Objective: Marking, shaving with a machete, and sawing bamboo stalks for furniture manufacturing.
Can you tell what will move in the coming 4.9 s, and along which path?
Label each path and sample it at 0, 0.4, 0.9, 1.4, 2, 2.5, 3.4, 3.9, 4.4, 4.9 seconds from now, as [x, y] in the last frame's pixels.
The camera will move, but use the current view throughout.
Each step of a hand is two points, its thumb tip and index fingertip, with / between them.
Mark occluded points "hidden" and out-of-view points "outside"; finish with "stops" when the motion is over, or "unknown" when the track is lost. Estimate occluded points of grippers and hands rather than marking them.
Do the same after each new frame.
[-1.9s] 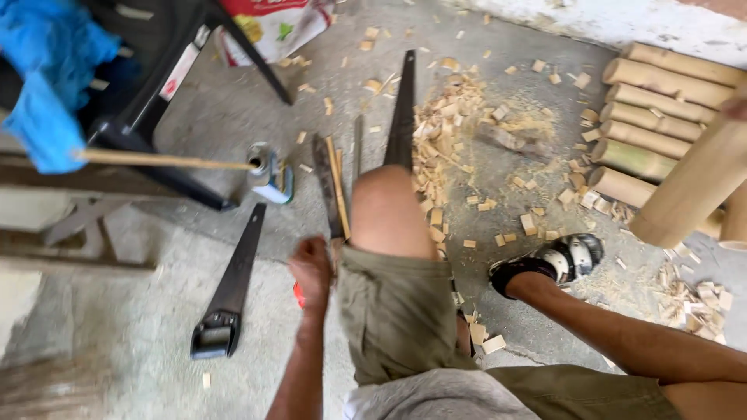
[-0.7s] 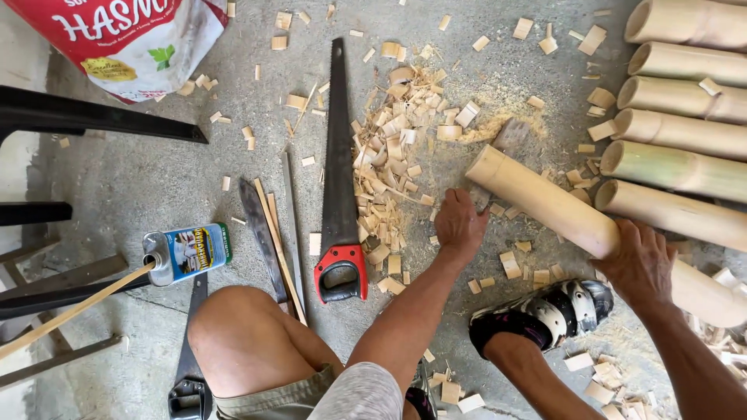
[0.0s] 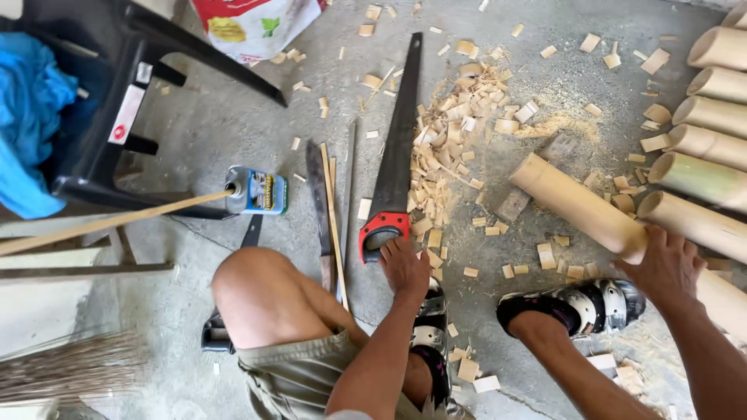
thick pale bamboo tube: [630, 239] [633, 269] [658, 298] [659, 276] [653, 275] [650, 274] [649, 275] stops
red-handled hand saw: [397, 161] [397, 172] [486, 200] [506, 202] [502, 209] [503, 208] [491, 224] [506, 205] [519, 194] [527, 185]
left hand: [426, 252]/[406, 241] [407, 245]/[396, 247] [416, 312]/[415, 274] [434, 292]/[431, 258] [437, 297]/[432, 269] [435, 297]/[432, 270] [416, 310]/[416, 288] [445, 283]/[446, 263] [462, 265]/[461, 247] [471, 251]/[469, 235]
right hand: [611, 267]/[651, 227] [616, 240]/[650, 206] [544, 240]/[575, 203] [538, 230]/[562, 201] [531, 193]/[554, 196] [529, 192]/[555, 199] [528, 193]/[553, 201] [527, 195]/[552, 200] [528, 194]/[556, 199] [525, 206]/[555, 200]

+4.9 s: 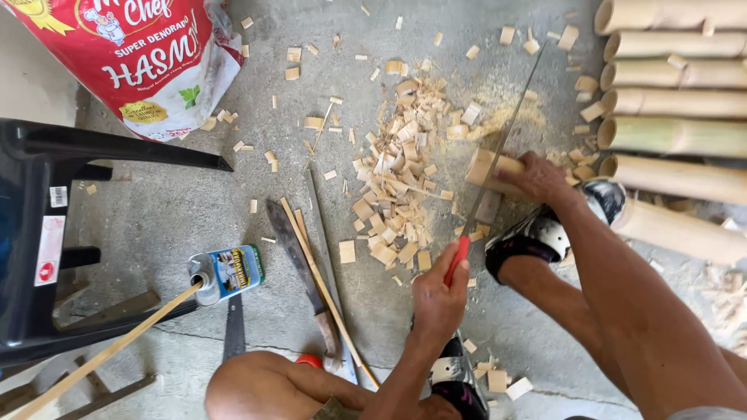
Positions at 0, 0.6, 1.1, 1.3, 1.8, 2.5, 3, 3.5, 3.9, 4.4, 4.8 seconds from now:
red-handled hand saw: [493, 167] [486, 174] [492, 173] [472, 225] [480, 201] [470, 225] [470, 231] [468, 229] [464, 234] [465, 228] [477, 199]
left hand: [461, 261]/[452, 241] [459, 268]/[451, 248] [463, 274]/[459, 252] [438, 335]/[432, 308] [445, 310]/[438, 286] [433, 336]/[427, 310] [429, 344]/[424, 317] [430, 343]/[424, 316] [427, 343]/[419, 316] [426, 341]/[420, 313] [437, 311]/[433, 287]
right hand: [494, 181]/[521, 164] [506, 204]/[522, 169] stops

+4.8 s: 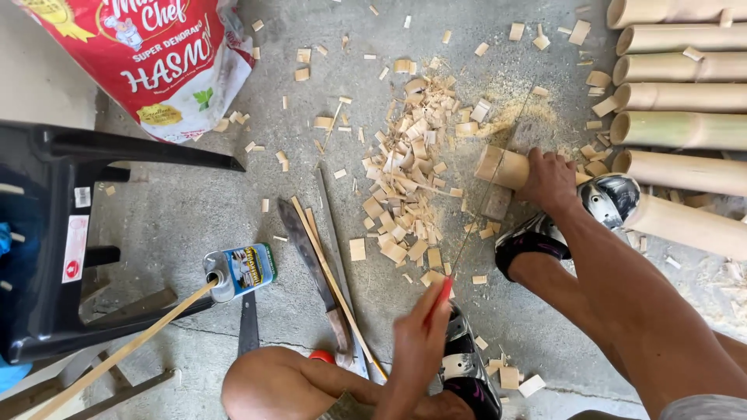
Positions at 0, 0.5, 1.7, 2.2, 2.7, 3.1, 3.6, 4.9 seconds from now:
red-handled hand saw: [484, 192] [484, 201] [497, 172] [494, 170] [481, 203] [485, 186] [488, 167] [466, 223]
left hand: [443, 302]/[440, 279] [442, 310]/[435, 286] [458, 278]/[452, 258] [462, 265]/[454, 245] [449, 310]/[446, 286] [447, 295]/[442, 275] [457, 260]/[450, 241] [429, 327]/[424, 303]

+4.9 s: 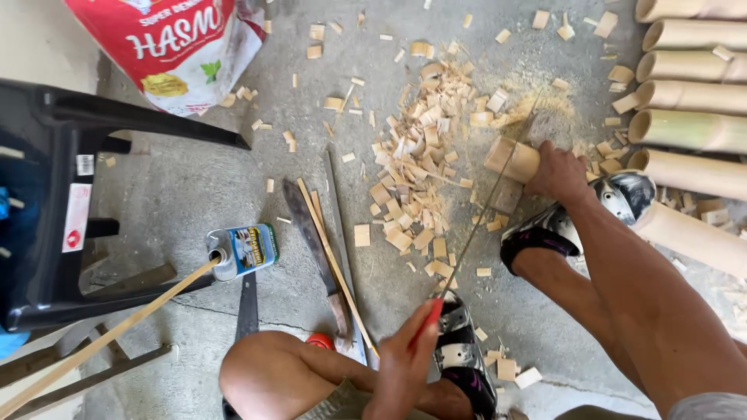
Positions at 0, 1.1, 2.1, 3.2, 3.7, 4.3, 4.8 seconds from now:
red-handled hand saw: [484, 210] [512, 149] [513, 164] [470, 176] [493, 195] [490, 214] [496, 207]
left hand: [440, 312]/[435, 288] [469, 257]/[464, 237] [474, 263]/[467, 241] [426, 300]/[414, 277] [442, 304]/[435, 281] [439, 326]/[434, 304] [449, 319]/[443, 296]
right hand: [529, 189]/[545, 153] [531, 187]/[543, 151] [530, 189]/[547, 153] [510, 184]/[503, 159] [541, 183]/[555, 155] [537, 192]/[553, 159] [536, 191]/[551, 156]

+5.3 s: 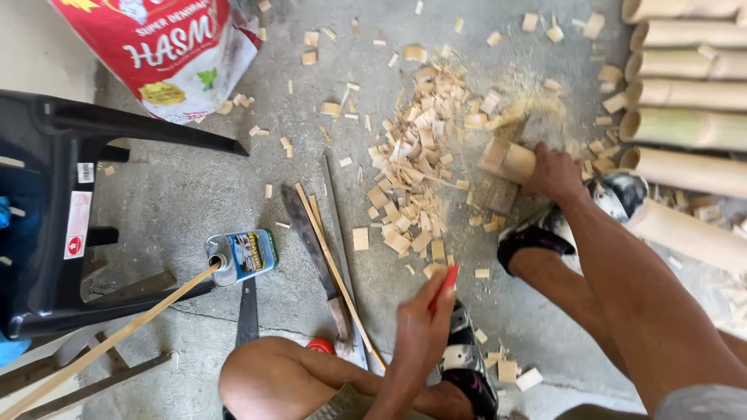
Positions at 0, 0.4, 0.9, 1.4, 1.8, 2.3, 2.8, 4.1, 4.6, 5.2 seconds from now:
thick pale bamboo tube: [652, 220] [650, 222] [650, 224] [650, 214] [641, 203] stops
red-handled hand saw: [490, 184] [498, 168] [502, 161] [451, 183] [454, 175] [476, 189] [480, 187] [477, 214] [491, 184] [506, 153]
left hand: [447, 293]/[442, 273] [457, 266]/[451, 247] [466, 255]/[458, 236] [392, 348]/[383, 318] [409, 320]/[398, 296] [435, 306]/[427, 285] [436, 304]/[427, 284] [424, 337]/[416, 311] [442, 301]/[434, 280] [468, 250]/[462, 231]
right hand: [528, 194]/[537, 154] [525, 193]/[536, 153] [523, 191]/[538, 154] [521, 187]/[535, 148] [518, 187]/[537, 151] [521, 191]/[537, 157] [506, 184]/[529, 150] [509, 159]/[530, 153] [509, 157]/[533, 155] [508, 193]/[537, 154]

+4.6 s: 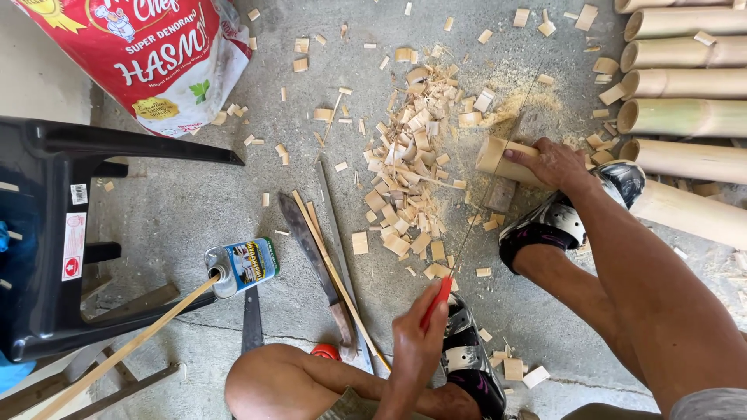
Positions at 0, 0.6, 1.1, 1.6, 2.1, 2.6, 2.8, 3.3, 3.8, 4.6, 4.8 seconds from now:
red-handled hand saw: [487, 187] [499, 156] [497, 159] [500, 158] [497, 169] [492, 172] [469, 228] [474, 216] [482, 207] [477, 217] [485, 189]
left hand: [442, 307]/[433, 286] [466, 255]/[460, 236] [467, 261]/[459, 242] [467, 267]/[462, 248] [464, 273]/[462, 255] [456, 280]/[450, 260] [430, 346]/[425, 323] [436, 334]/[434, 310] [447, 313]/[442, 291] [439, 334]/[432, 310] [452, 297]/[445, 278]
right hand: [507, 157]/[532, 153] [508, 193]/[535, 153] [522, 194]/[535, 157] [524, 195]/[536, 157] [521, 196]/[535, 159] stops

